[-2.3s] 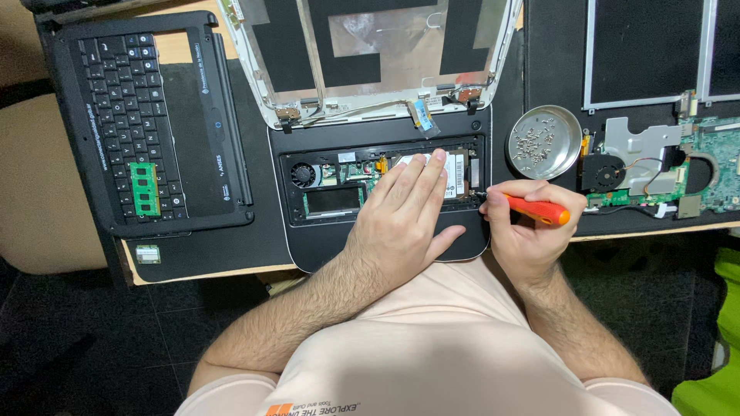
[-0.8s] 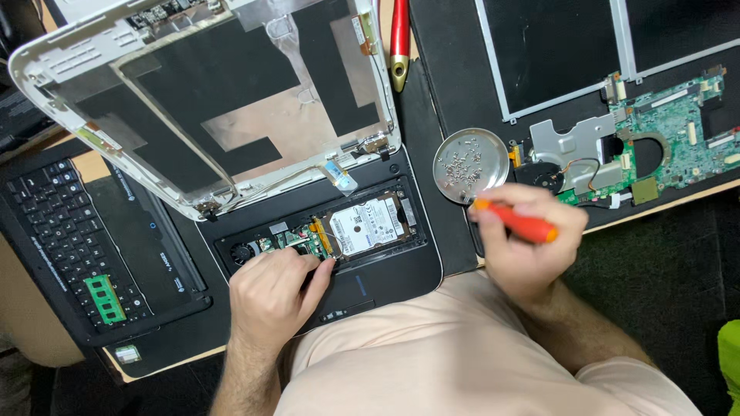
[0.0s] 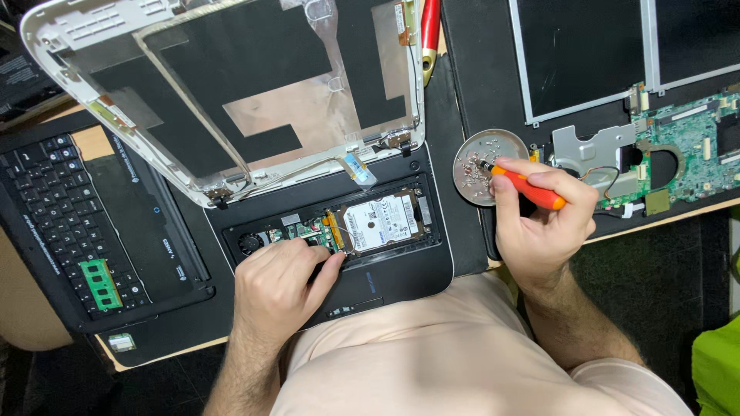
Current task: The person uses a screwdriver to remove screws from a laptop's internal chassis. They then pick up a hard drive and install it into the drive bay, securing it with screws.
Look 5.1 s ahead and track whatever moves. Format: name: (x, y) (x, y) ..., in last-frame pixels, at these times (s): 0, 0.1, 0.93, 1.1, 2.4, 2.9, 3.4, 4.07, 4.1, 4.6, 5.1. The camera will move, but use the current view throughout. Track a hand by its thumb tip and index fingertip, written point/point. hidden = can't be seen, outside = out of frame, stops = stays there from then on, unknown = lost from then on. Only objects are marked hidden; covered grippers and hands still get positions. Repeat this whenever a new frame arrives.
red and orange screwdriver: (523, 185) (523, 185) (545, 190) (545, 193) (464, 238) (463, 243) (483, 239) (473, 247) (473, 247) (471, 248) (470, 252)
tiny silver screw: hidden hidden (486, 173) (477, 184) (405, 236) (405, 241) (417, 239) stops
left hand: (341, 252)/(323, 262) (341, 252)/(323, 263) (340, 253)/(323, 264) (341, 254)/(321, 265) (402, 228)/(396, 230) (401, 229)/(390, 233) (408, 251)/(397, 250) (419, 280)/(417, 256) stops
right hand: (499, 173)/(537, 180) (500, 172)/(538, 179) (523, 178)/(570, 185) (528, 182)/(574, 183) (450, 241)/(492, 228) (443, 243)/(488, 231) (470, 236)/(510, 221) (446, 242)/(477, 230) (446, 242)/(476, 230) (444, 243)/(473, 231) (442, 245)/(472, 234)

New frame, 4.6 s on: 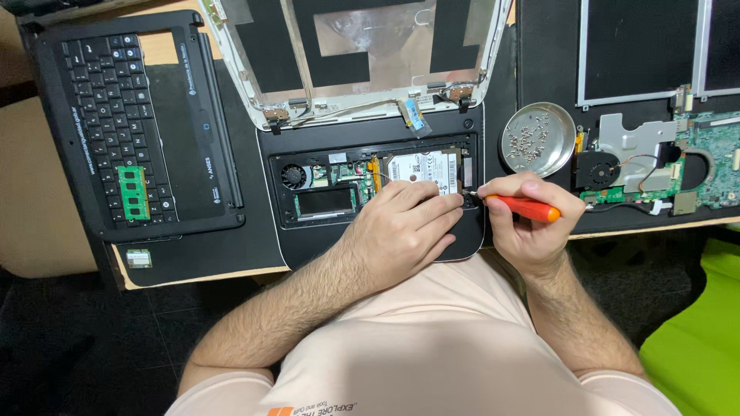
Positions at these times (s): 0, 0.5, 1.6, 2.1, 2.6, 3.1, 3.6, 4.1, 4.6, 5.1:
red and orange screwdriver: (517, 205) (516, 207) (504, 197) (501, 195) (497, 198) (484, 197) (480, 200) (491, 189) (510, 183) (522, 183)
tiny silver screw: (465, 193) (466, 193) hidden hidden hidden hidden hidden hidden (467, 194) (456, 205)
left hand: (457, 232)/(456, 212) (458, 232)/(457, 211) (461, 235)/(461, 209) (461, 235)/(462, 209) (460, 236)/(461, 211) (455, 238)/(461, 212) (454, 238)/(460, 211) (458, 234)/(459, 209) (458, 234)/(459, 210) (458, 212)/(448, 202)
right hand: (489, 198)/(521, 188) (488, 200)/(521, 189) (478, 199)/(528, 174) (480, 194)/(515, 188) (473, 202)/(510, 192) (479, 197)/(498, 192) (522, 212)/(500, 203) (471, 195)/(502, 181) (486, 189)/(545, 168) (499, 191)/(565, 169)

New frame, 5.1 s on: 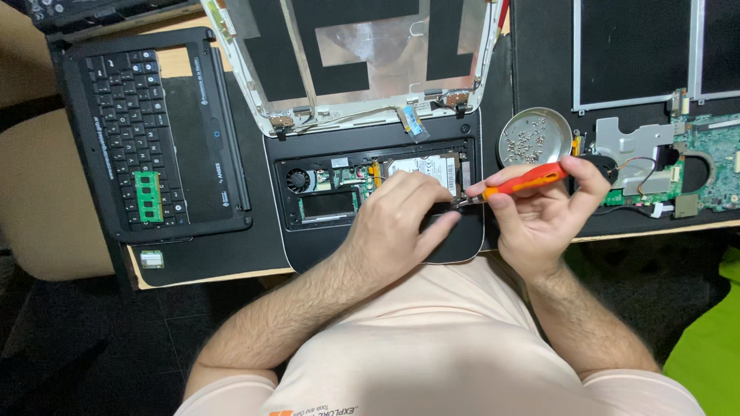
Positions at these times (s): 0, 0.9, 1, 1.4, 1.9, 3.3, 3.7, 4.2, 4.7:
red and orange screwdriver: (517, 184) (508, 196) (508, 197) (504, 207) (520, 194) (507, 193) (505, 192) (493, 191) (490, 190)
tiny silver screw: (453, 206) (455, 205) (456, 205) (455, 207) (459, 201) (459, 195) (464, 194) hidden hidden
left hand: (456, 213)/(446, 203) (456, 205)/(448, 204) (457, 205)/(448, 204) (455, 205)/(448, 204) (460, 207)/(452, 197) (460, 211)/(456, 206) stops
right hand: (495, 192)/(558, 169) (480, 204)/(556, 181) (480, 205)/(556, 183) (468, 217)/(549, 200) (498, 199)/(570, 186) (483, 200)/(546, 186) (481, 202)/(540, 183) (469, 196)/(509, 184) (471, 194)/(502, 180)

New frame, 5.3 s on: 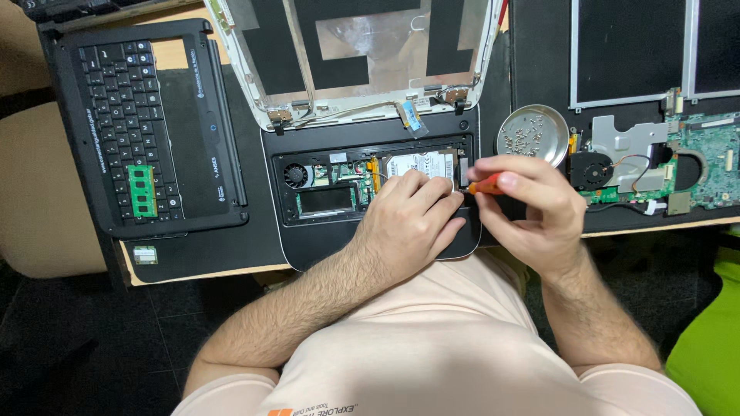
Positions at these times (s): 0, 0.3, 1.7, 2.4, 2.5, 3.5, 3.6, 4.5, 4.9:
right hand: (468, 188)/(494, 175) (471, 186)/(493, 173) (471, 194)/(496, 182) (476, 192)/(499, 190) (477, 189)/(504, 189) (479, 189)/(516, 185) (471, 195)/(501, 189) (481, 187)/(514, 179) (474, 191)/(506, 186)

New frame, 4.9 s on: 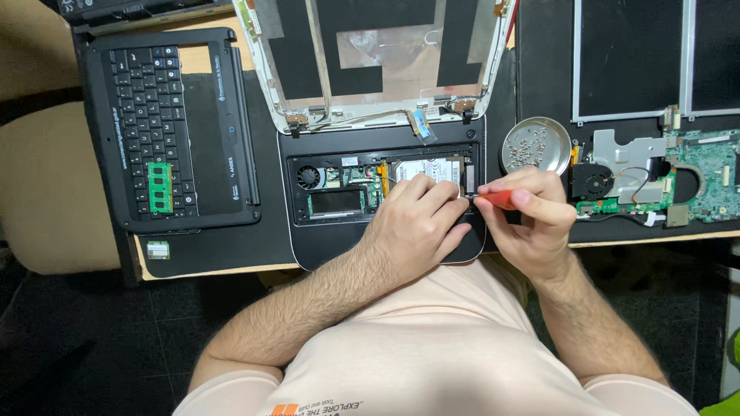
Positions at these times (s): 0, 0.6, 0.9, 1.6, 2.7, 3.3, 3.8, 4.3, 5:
red and orange screwdriver: (498, 199) (497, 196) (497, 197) (496, 197) (511, 222) (509, 224) (592, 181) (576, 177) (586, 181)
right hand: (480, 197)/(512, 191) (476, 198)/(508, 185) (477, 195)/(511, 183) (474, 192)/(505, 183) (519, 231)/(533, 232) (487, 226)/(511, 210) (575, 162)/(584, 168) (565, 158)/(568, 165) (574, 164)/(580, 173)

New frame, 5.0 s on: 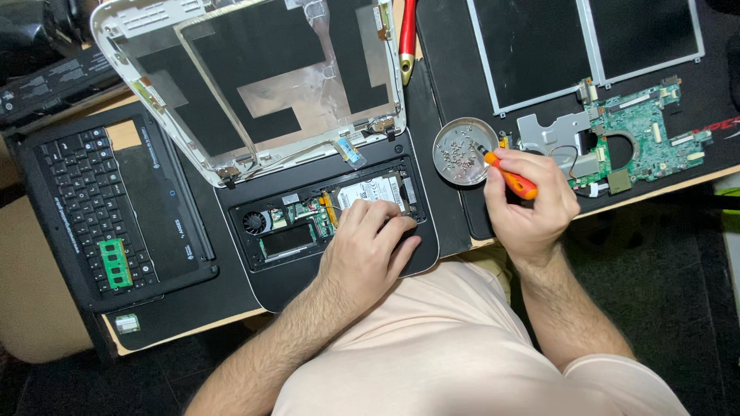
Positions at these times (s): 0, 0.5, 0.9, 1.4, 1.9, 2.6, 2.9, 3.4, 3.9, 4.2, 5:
red and orange screwdriver: (508, 173) (476, 185) (472, 185) (472, 189) (469, 194) (462, 194) (457, 195) (447, 172) (437, 175) stops
tiny silver screw: (472, 142) (414, 188) (408, 192) (414, 196) (411, 198) (410, 199) (410, 199) (399, 184) (397, 186) (397, 186) (401, 181)
left hand: (415, 237)/(411, 226) (414, 247)/(411, 235) (402, 201)/(400, 183) (410, 198)/(408, 195) (409, 198)/(406, 194) (406, 199)/(404, 195) (406, 198)/(404, 195) (406, 205)/(396, 195) (397, 209)/(392, 197) (397, 210)/(393, 197) (400, 209)/(399, 183)
right hand: (492, 160)/(500, 167) (466, 184)/(498, 163) (465, 184)/(505, 162) (464, 190)/(497, 174) (463, 197)/(506, 163) (442, 199)/(514, 154) (440, 203)/(490, 174) (432, 179)/(477, 145) (427, 181)/(465, 156) (422, 181)/(458, 156) (421, 182)/(451, 156)

